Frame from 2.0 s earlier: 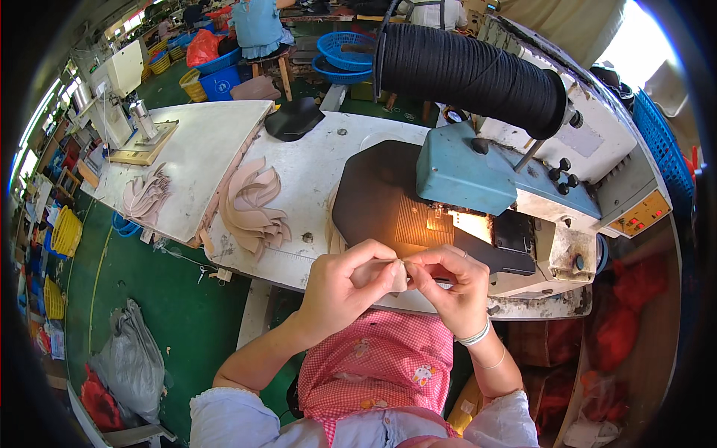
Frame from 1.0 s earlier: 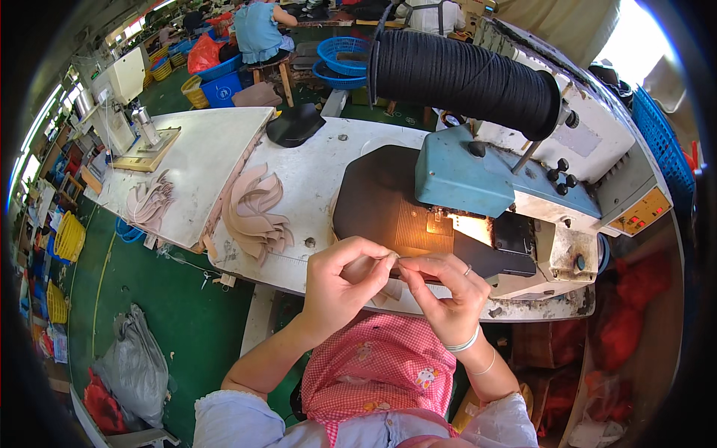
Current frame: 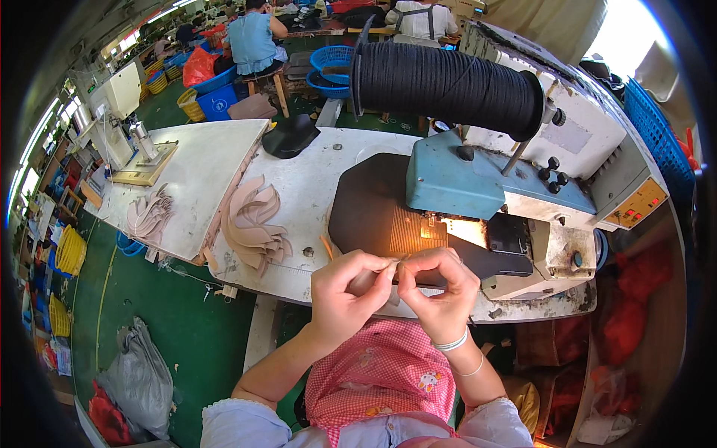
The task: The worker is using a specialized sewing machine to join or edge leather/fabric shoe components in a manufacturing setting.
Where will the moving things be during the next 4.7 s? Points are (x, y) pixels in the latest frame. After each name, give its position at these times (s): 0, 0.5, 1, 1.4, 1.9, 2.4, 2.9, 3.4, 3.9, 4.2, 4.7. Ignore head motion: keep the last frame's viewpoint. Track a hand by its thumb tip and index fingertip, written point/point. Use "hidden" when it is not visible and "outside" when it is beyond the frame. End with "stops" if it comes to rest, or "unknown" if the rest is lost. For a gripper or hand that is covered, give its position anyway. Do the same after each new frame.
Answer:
curved beige leather piece: (364, 282) (366, 281) (371, 287) (374, 289) (370, 287) (373, 288) (383, 300) (391, 317) (385, 322) (382, 323) (377, 329)
left hand: (390, 273)/(386, 267) (388, 265)/(383, 266) (390, 267)/(385, 269) (398, 275)/(394, 275) (398, 273)/(392, 273) (399, 276)/(393, 274) (388, 284)/(395, 275) (402, 313)/(405, 281) (389, 310)/(399, 279) (388, 312)/(395, 285) (384, 315)/(394, 289)
right hand: (399, 271)/(409, 270) (402, 273)/(404, 263) (405, 269)/(406, 260) (403, 275)/(411, 267) (407, 276)/(409, 265) (405, 275)/(413, 269) (460, 284)/(462, 282) (419, 295)/(416, 305) (421, 284)/(414, 307) (402, 303)/(406, 308) (407, 318)/(407, 311)

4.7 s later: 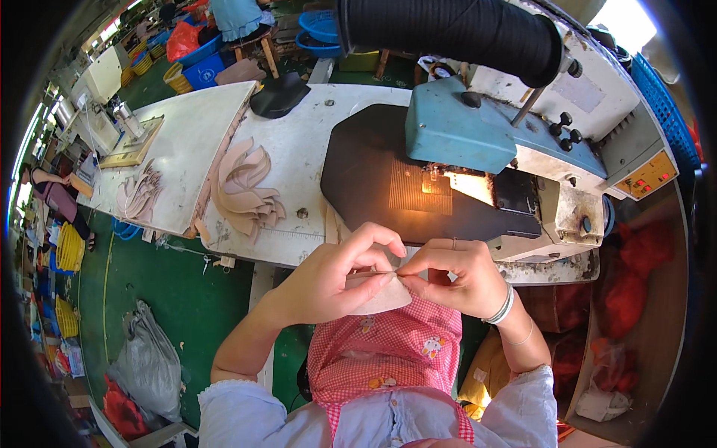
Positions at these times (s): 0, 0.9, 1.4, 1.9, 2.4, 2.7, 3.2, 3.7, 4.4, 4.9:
curved beige leather piece: (375, 296) (309, 190) (294, 164) stops
curved beige leather piece: hidden (335, 233) (338, 217) (343, 243) (359, 249) (377, 236) (387, 220) (386, 215) (390, 211) (416, 210)
left hand: (382, 279)/(393, 250) (307, 207)/(315, 202) (317, 149)/(321, 143) (364, 215)/(375, 221) (426, 221)/(408, 211) (406, 200)/(413, 174) (398, 207)/(414, 189) (399, 198)/(414, 184) (401, 189)/(411, 177) (404, 198)/(408, 173)
right hand: (408, 282)/(408, 274) (392, 278)/(390, 294) (374, 235)/(378, 221) (383, 272)/(383, 255) (434, 255)/(431, 241) (435, 244)/(428, 221) (428, 241)/(428, 203) (426, 238)/(428, 197) (434, 287)/(436, 279) (474, 264)/(465, 268)

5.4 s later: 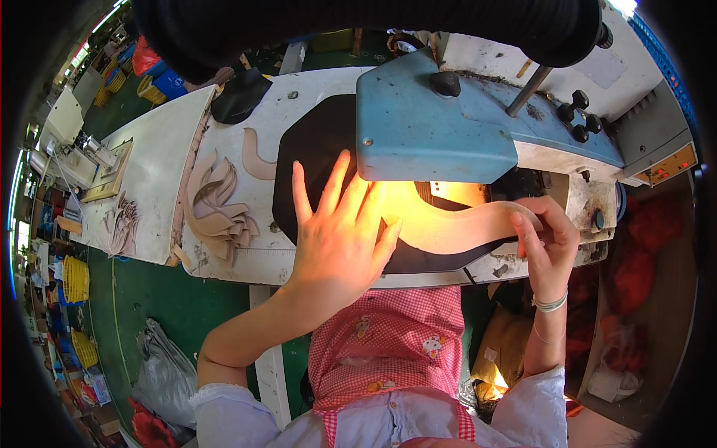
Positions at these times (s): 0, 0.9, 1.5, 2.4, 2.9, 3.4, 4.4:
curved beige leather piece: (423, 226) (410, 199) (400, 195) (385, 191) (330, 126) (307, 137) (238, 260)
left hand: (393, 220)/(379, 180) (379, 193)/(371, 158) (383, 193)/(373, 166) (379, 195)/(383, 172) (384, 185)/(383, 165) (343, 157)/(346, 133) (275, 263)/(253, 201)
right hand: (511, 214)/(514, 210) (498, 224)/(493, 209) (458, 237)/(450, 229) (455, 250)/(438, 244) (455, 252)/(439, 245) (456, 244)/(440, 238) (334, 261)/(324, 252)

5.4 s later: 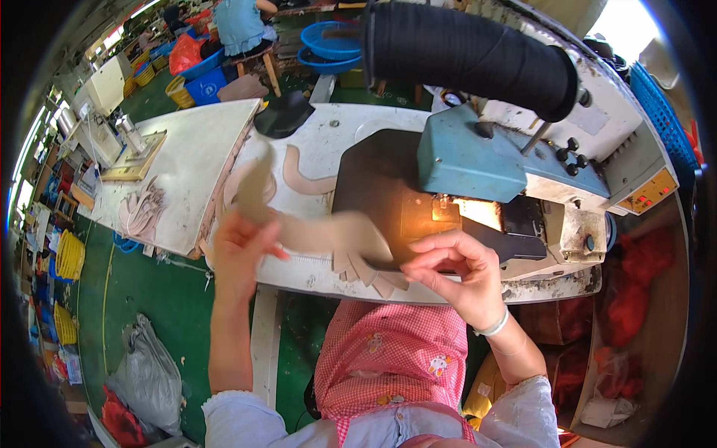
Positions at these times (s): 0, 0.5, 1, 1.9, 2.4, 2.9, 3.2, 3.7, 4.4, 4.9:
curved beige leather piece: (308, 233) (235, 211) stops
curved beige leather piece: hidden (364, 256) (380, 266) (391, 274) (395, 264) (397, 262) (399, 260) (415, 262) (459, 234) (452, 218)
left hand: (267, 225)/(264, 201) (235, 229)/(247, 212) (322, 258)/(330, 244) (397, 263)/(427, 239) (408, 248)/(426, 221) (414, 241)/(426, 212) (414, 237)/(424, 211) (409, 233)/(420, 203) (432, 236)/(420, 195) (420, 212)/(414, 168)
right hand: (413, 275)/(413, 246) (395, 312)/(394, 304) (392, 269)/(396, 255) (437, 275)/(440, 244) (437, 266)/(441, 230) (439, 261)/(443, 228) (453, 290)/(450, 271) (454, 305)/(448, 308) (524, 230)/(533, 217) (511, 231)/(510, 222)

